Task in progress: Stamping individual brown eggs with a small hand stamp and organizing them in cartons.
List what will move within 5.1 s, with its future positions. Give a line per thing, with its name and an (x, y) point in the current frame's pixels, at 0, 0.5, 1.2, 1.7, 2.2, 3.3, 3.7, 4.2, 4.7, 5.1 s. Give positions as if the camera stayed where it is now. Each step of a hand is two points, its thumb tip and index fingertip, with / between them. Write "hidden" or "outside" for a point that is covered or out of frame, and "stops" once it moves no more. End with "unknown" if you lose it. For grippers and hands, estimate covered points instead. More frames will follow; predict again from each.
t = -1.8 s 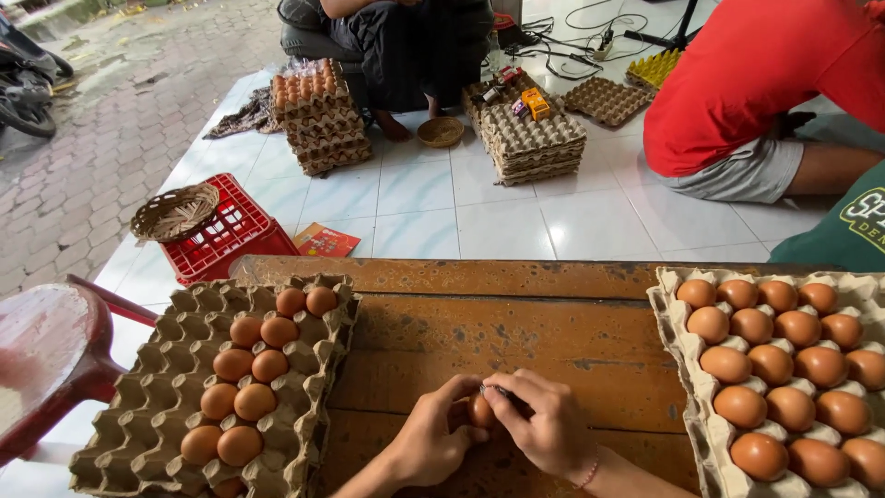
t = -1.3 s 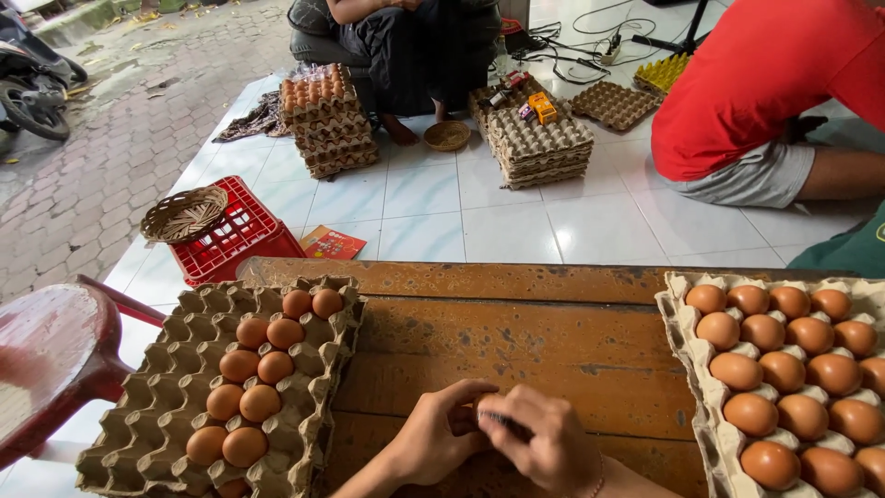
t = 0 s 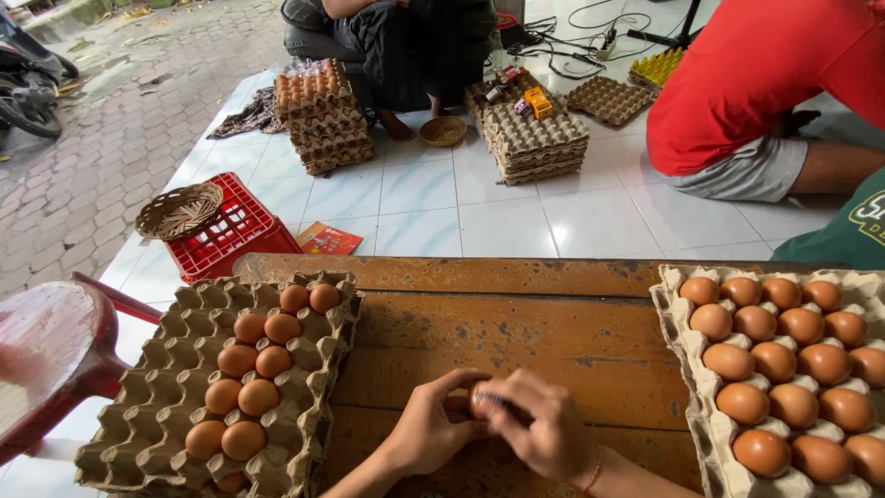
small steel wool scrubber: (499, 401) (505, 417) (504, 383) (508, 420) (505, 423) (508, 390) (509, 419) (508, 382) (506, 381) (513, 400)
right hand: (485, 407)/(479, 393) (481, 413)/(478, 408) (496, 385)/(492, 376) (488, 415)/(485, 411) (483, 418)/(479, 412) (487, 398)/(484, 398) (485, 408)/(482, 406) (494, 387)/(491, 379) (495, 387)/(493, 378) (489, 397)/(484, 394)

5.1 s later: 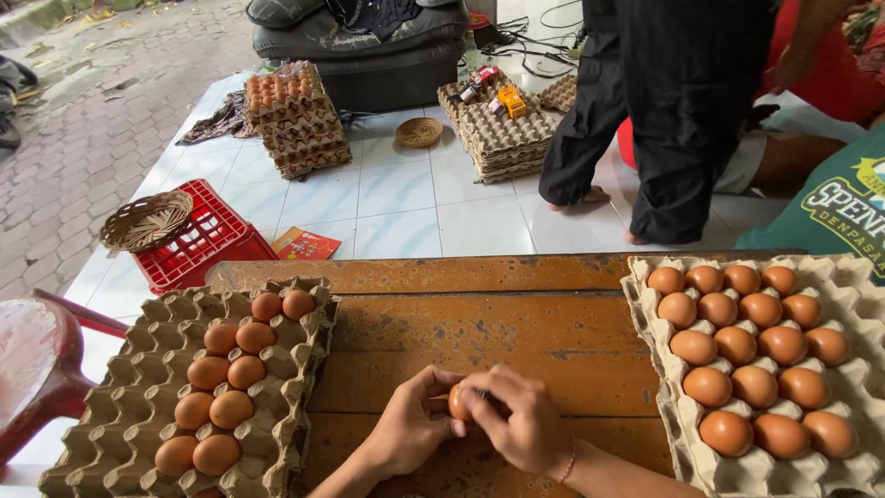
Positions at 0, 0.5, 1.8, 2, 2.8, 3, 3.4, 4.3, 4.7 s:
small steel wool scrubber: (487, 397) (479, 389) (482, 381) (479, 409) (481, 409) (485, 402) (481, 386) (489, 368) (480, 388)
left hand: (471, 425)/(459, 391) (473, 425)/(456, 395) (473, 429)/(472, 378) (468, 418)/(468, 378) (464, 416)/(470, 382) (471, 425)/(469, 383) (473, 428)/(471, 385) (471, 415)/(465, 364) (474, 413)/(463, 358)
right hand: (464, 395)/(459, 392) (465, 392)/(460, 392) (465, 393)/(459, 388) (458, 409)/(457, 402) (456, 406)/(457, 401) (462, 400)/(459, 397) (463, 393)/(460, 395) (474, 369)/(471, 366) (466, 385)/(463, 377)

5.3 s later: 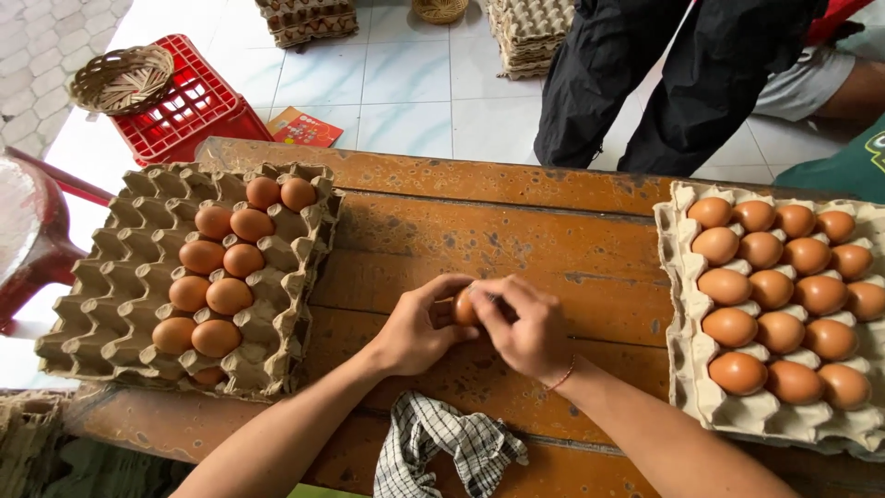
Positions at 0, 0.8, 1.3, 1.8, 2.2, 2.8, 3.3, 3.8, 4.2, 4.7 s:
brown egg: (467, 306) (467, 309) (468, 316) (465, 304) (433, 376) (436, 482) (423, 270) (473, 282) (467, 299) (468, 299)
small steel wool scrubber: (498, 302) (483, 344) (481, 350) (496, 306) (499, 312) (488, 314) (494, 303) (516, 281) (478, 296) (486, 314)
left hand: (475, 333)/(477, 280) (466, 330)/(475, 290) (465, 335)/(476, 293) (483, 326)/(480, 283) (482, 444)/(472, 337) (415, 465)/(470, 434) (441, 315)/(437, 229) (492, 310)/(472, 258) (479, 324)/(475, 269) (472, 330)/(478, 278)
right hand: (470, 304)/(469, 299) (470, 350)/(475, 335) (470, 355)/(474, 338) (487, 317)/(491, 298) (486, 317)/(485, 302) (481, 317)/(481, 305) (488, 307)/(487, 294) (520, 285)/(520, 261) (474, 298)/(474, 280) (467, 308)/(463, 300)

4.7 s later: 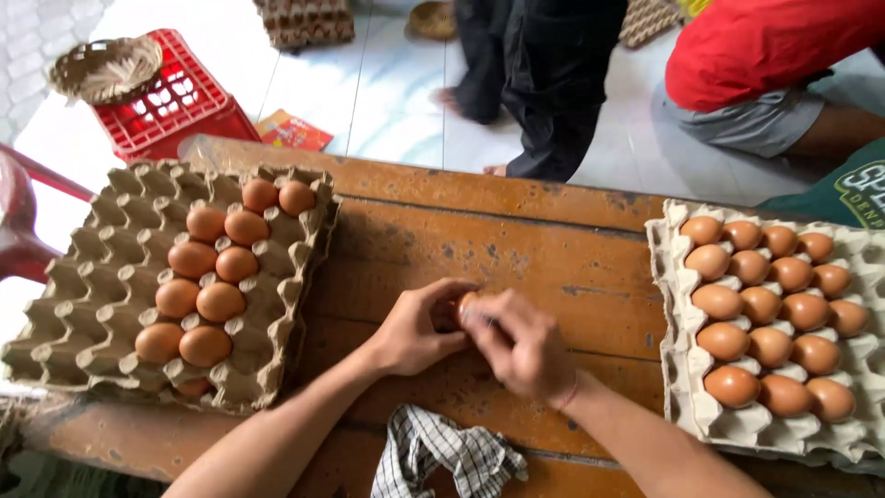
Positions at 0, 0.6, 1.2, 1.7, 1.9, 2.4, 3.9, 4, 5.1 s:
small steel wool scrubber: (491, 322) (474, 315) (483, 338) (479, 335) (480, 331) (484, 321) (489, 316) (473, 333) (490, 343)
left hand: (474, 339)/(480, 286) (474, 338)/(477, 290) (471, 344)/(478, 303) (464, 341)/(480, 296) (472, 348)/(482, 300) (479, 358)/(479, 300) (474, 348)/(484, 296) stops
right hand: (471, 316)/(467, 308) (466, 322)/(462, 304) (464, 334)/(462, 322) (465, 329)/(462, 320) (468, 327)/(465, 320) (471, 319)/(470, 310) (472, 318)/(472, 309) (466, 330)/(469, 321) (465, 327)/(464, 321)

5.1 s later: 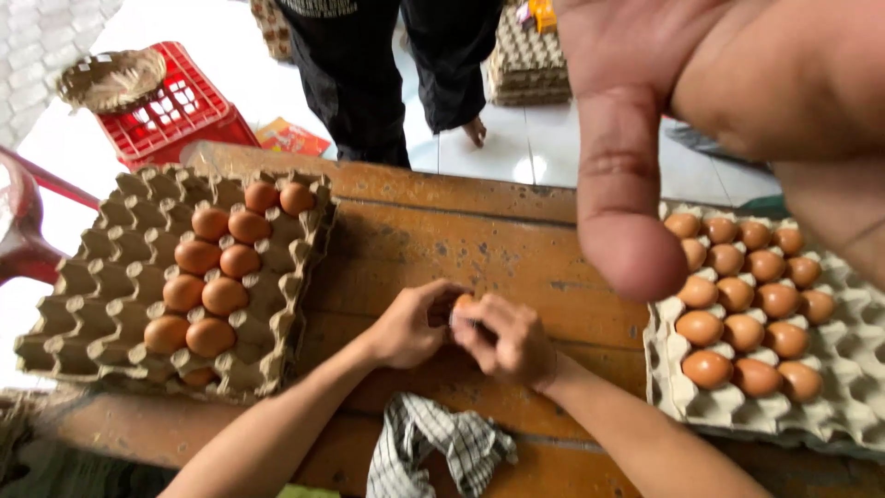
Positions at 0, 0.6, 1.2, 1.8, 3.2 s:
small steel wool scrubber: (478, 328) (485, 320) (487, 305) (468, 307) (471, 313)

